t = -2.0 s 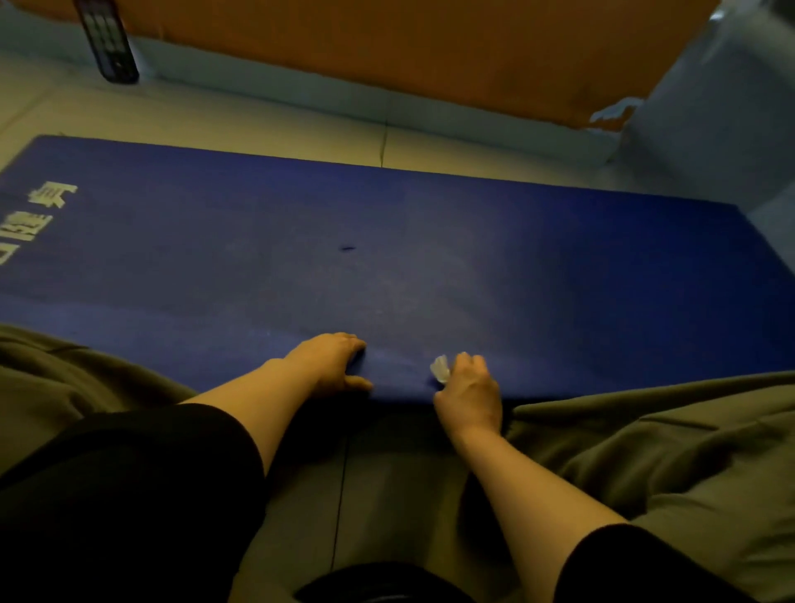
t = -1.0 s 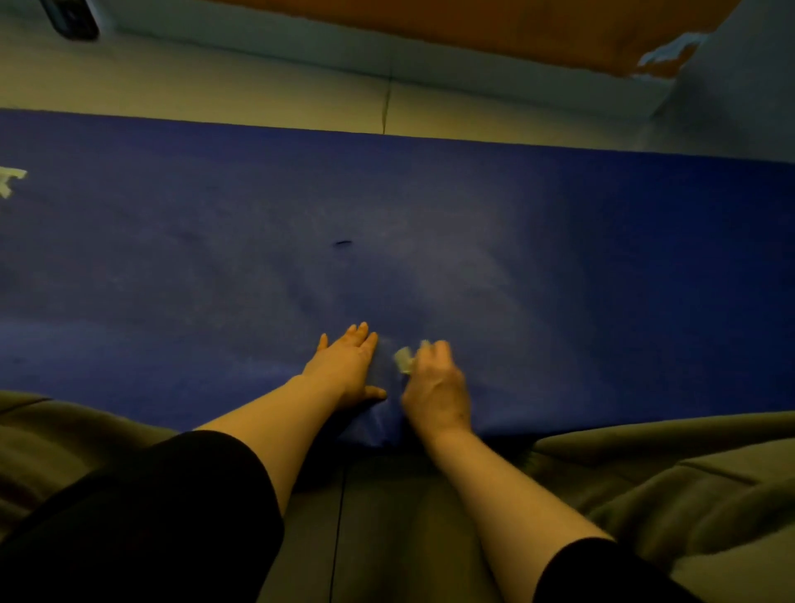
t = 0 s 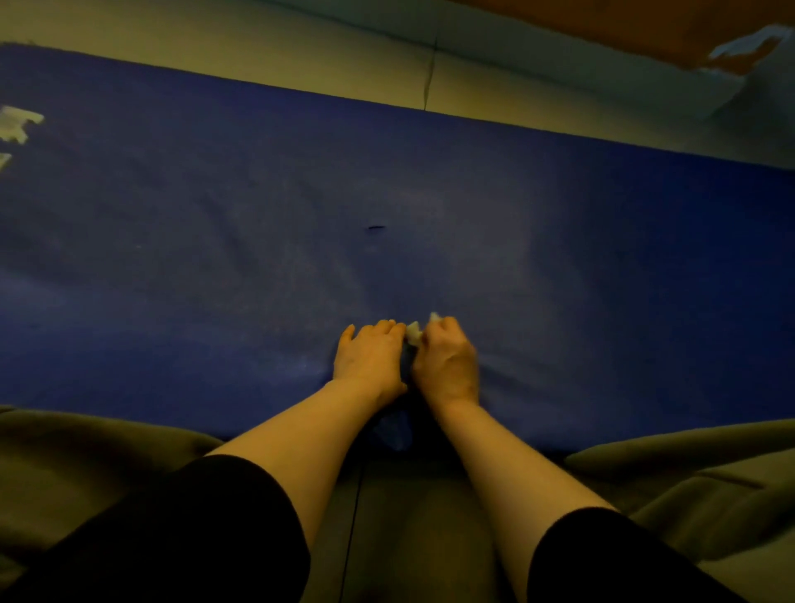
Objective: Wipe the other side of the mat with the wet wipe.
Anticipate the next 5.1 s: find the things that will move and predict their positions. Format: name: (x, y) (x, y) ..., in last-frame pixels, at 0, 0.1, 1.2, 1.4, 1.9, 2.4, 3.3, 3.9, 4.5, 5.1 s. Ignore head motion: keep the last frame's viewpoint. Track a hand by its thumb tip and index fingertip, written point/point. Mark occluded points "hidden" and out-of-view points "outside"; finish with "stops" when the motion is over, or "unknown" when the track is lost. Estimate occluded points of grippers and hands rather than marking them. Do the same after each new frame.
crumpled white wet wipe: (419, 331) (414, 325) (475, 277) (411, 284) (416, 275) (435, 255) (432, 241) (479, 222) (425, 215) (454, 183)
left hand: (410, 378)/(403, 319) (411, 367)/(403, 310) (416, 337)/(393, 264) (408, 323)/(392, 258) (411, 327)/(397, 255) (418, 339)/(406, 245) (426, 336)/(408, 241) (432, 276)/(408, 208) (427, 285)/(409, 197) (434, 280)/(414, 192)
right hand: (423, 337)/(427, 343) (411, 332)/(420, 346) (489, 276)/(489, 283) (413, 287)/(419, 297) (421, 279)/(423, 283) (439, 254)/(441, 264) (438, 239)/(442, 245) (486, 221)/(484, 229) (426, 215)/(430, 219) (463, 183)/(463, 189)

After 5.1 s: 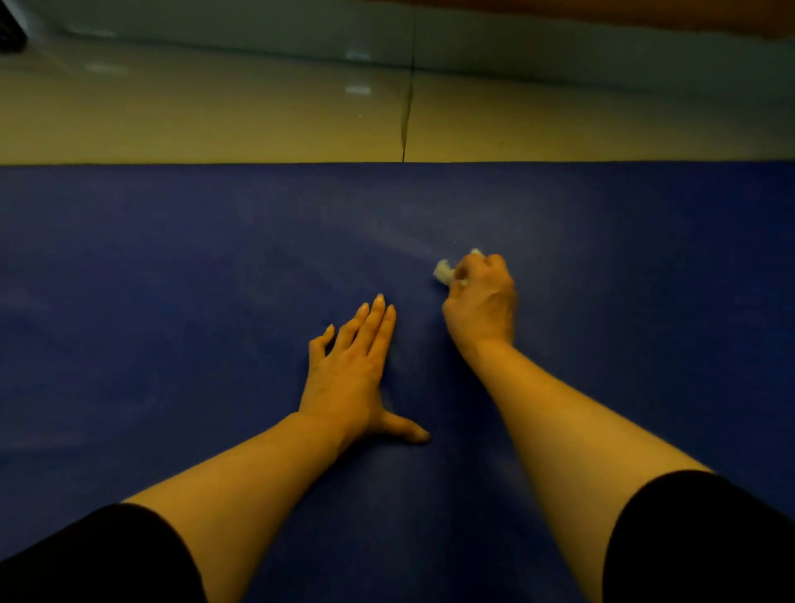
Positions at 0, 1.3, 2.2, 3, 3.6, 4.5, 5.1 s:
crumpled white wet wipe: (451, 269) (452, 210) (450, 176) (477, 153) (480, 172) (455, 210) (467, 258)
left hand: (433, 434)/(392, 298) (383, 255)/(368, 208) (387, 261)/(369, 182) (434, 266)/(394, 178) (435, 266)/(396, 177) (436, 260)/(399, 187) (431, 376)/(404, 261)
right hand: (463, 270)/(465, 274) (469, 212)/(469, 209) (460, 180)/(463, 180) (486, 160)/(485, 149) (485, 171)/(490, 170) (464, 211)/(467, 214) (477, 269)/(476, 261)

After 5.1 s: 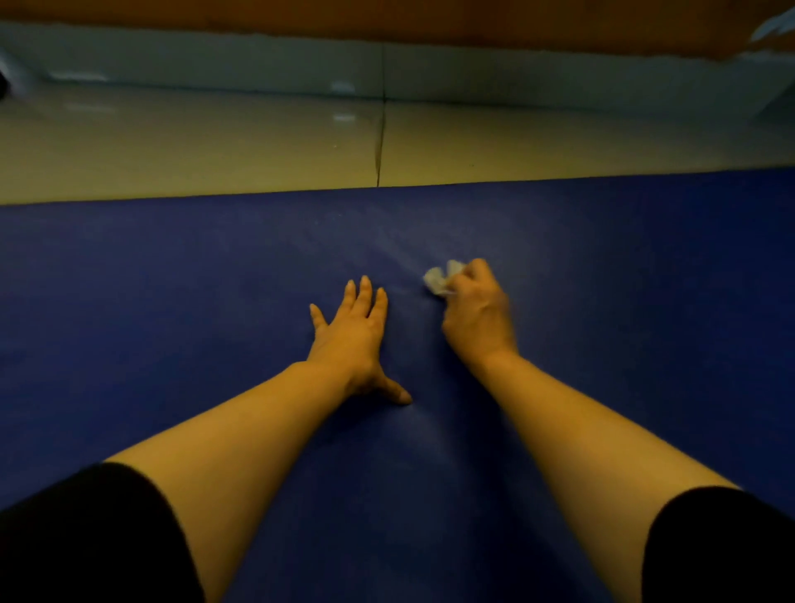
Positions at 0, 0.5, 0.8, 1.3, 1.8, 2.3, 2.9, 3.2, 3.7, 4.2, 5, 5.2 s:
crumpled white wet wipe: (442, 277) (488, 288) (428, 327) (437, 331) (480, 334) (499, 356) (435, 440) (493, 444) (446, 500) (438, 521) (438, 583) (477, 584)
left hand: (411, 397)/(381, 284) (410, 398)/(380, 284) (411, 398)/(381, 282) (410, 397)/(383, 281) (410, 396)/(383, 279) (409, 392)/(383, 281) (437, 480)/(410, 401) (438, 531)/(400, 439) (433, 573)/(395, 474) (434, 583)/(400, 482) outside/(400, 530) outside/(396, 546)
right hand: (452, 288)/(451, 280) (489, 292)/(492, 302) (438, 344)/(441, 346) (448, 350)/(451, 343) (496, 362)/(491, 351) (512, 374)/(510, 370) (426, 473)/(429, 463) (491, 461)/(481, 432) (451, 515)/(447, 482) (448, 529)/(454, 510) (429, 599)/(435, 572) outside/(496, 586)

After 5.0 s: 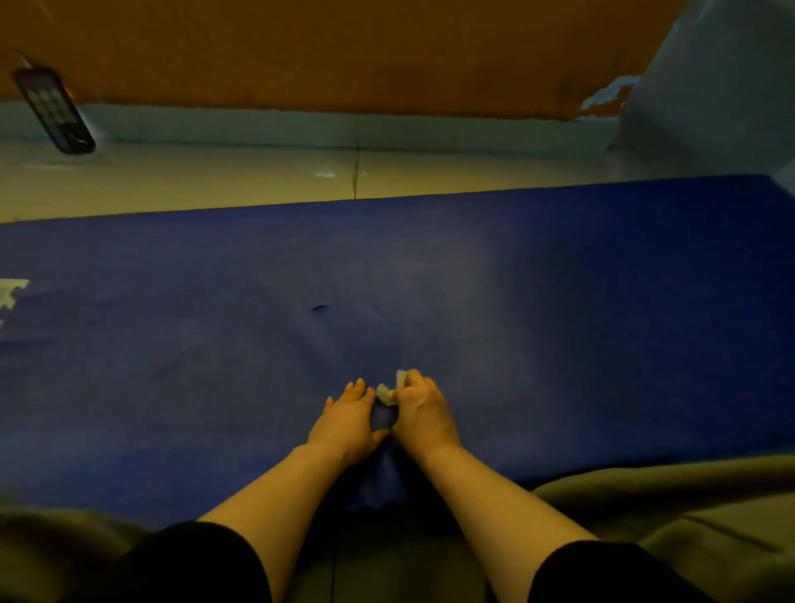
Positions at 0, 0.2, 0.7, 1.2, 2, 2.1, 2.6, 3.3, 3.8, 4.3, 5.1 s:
crumpled white wet wipe: (393, 389) (414, 387) (447, 405) (462, 423) (448, 452) (477, 443) (478, 418) (432, 392) (412, 383) (421, 351) (419, 325)
left hand: (389, 424)/(372, 377) (390, 432)/(369, 382) (391, 457)/(370, 405) (387, 468)/(380, 419) (438, 465)/(438, 409) (434, 455)/(432, 408) (418, 436)/(417, 397) (416, 412)/(405, 374) (401, 383)/(390, 349) (393, 347)/(380, 312) (392, 348)/(377, 321)
right hand: (387, 390)/(392, 390) (423, 393)/(426, 390) (457, 416)/(457, 408) (480, 440)/(476, 427) (453, 481)/(443, 463) (492, 463)/(486, 451) (493, 433)/(493, 434) (438, 391)/(450, 388) (424, 381)/(427, 380) (429, 352)/(433, 357) (416, 333)/(418, 336)

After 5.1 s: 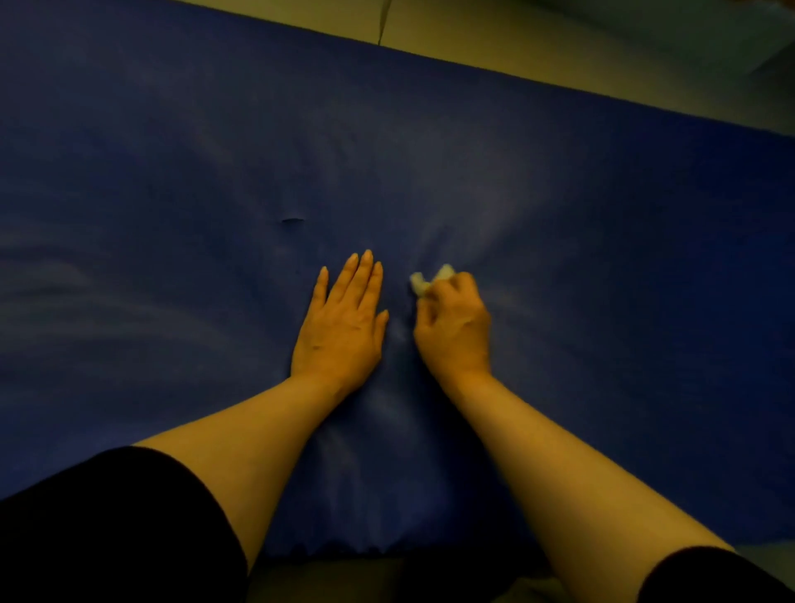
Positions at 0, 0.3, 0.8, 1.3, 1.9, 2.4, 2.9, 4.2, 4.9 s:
crumpled white wet wipe: (430, 282) (494, 259) (478, 238) (459, 216) (453, 195) (418, 163) (398, 132) (407, 72) (501, 61)
left hand: (385, 306)/(372, 259) (383, 306)/(370, 264) (382, 307)/(368, 264) (380, 306)/(368, 264) (385, 305)/(373, 267) (391, 210)/(380, 134) (387, 219)/(372, 122) (402, 138)/(385, 97) (434, 159)/(416, 90)
right hand: (424, 293)/(425, 297) (506, 262)/(504, 270) (484, 235)/(484, 254) (471, 220)/(470, 225) (463, 192)/(462, 204) (419, 154)/(425, 173) (399, 131)/(403, 146) (410, 62)/(416, 77) (510, 74)/(511, 71)

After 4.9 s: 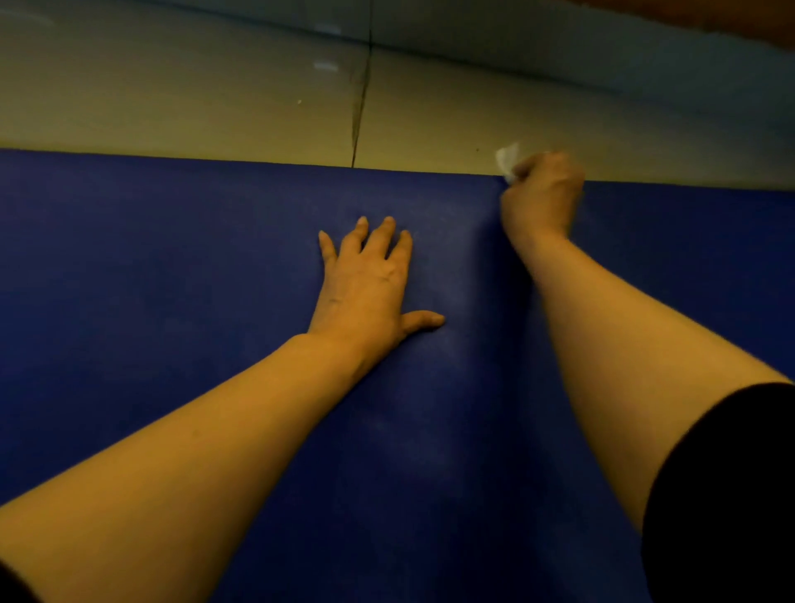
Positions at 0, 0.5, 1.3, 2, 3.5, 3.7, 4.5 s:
crumpled white wet wipe: (511, 162) (495, 185) (526, 250) (444, 325) (530, 398) (464, 461) (506, 580)
left hand: (443, 312)/(407, 219) (443, 308)/(404, 219) (444, 460)/(421, 330) (442, 460)/(423, 327) (443, 459)/(421, 326) (442, 455)/(420, 326) outside/(458, 534)
right hand: (525, 178)/(525, 171) (503, 184)/(504, 191) (542, 261)/(536, 254) (451, 355)/(445, 330) (544, 424)/(545, 420) (477, 496)/(478, 483) outside

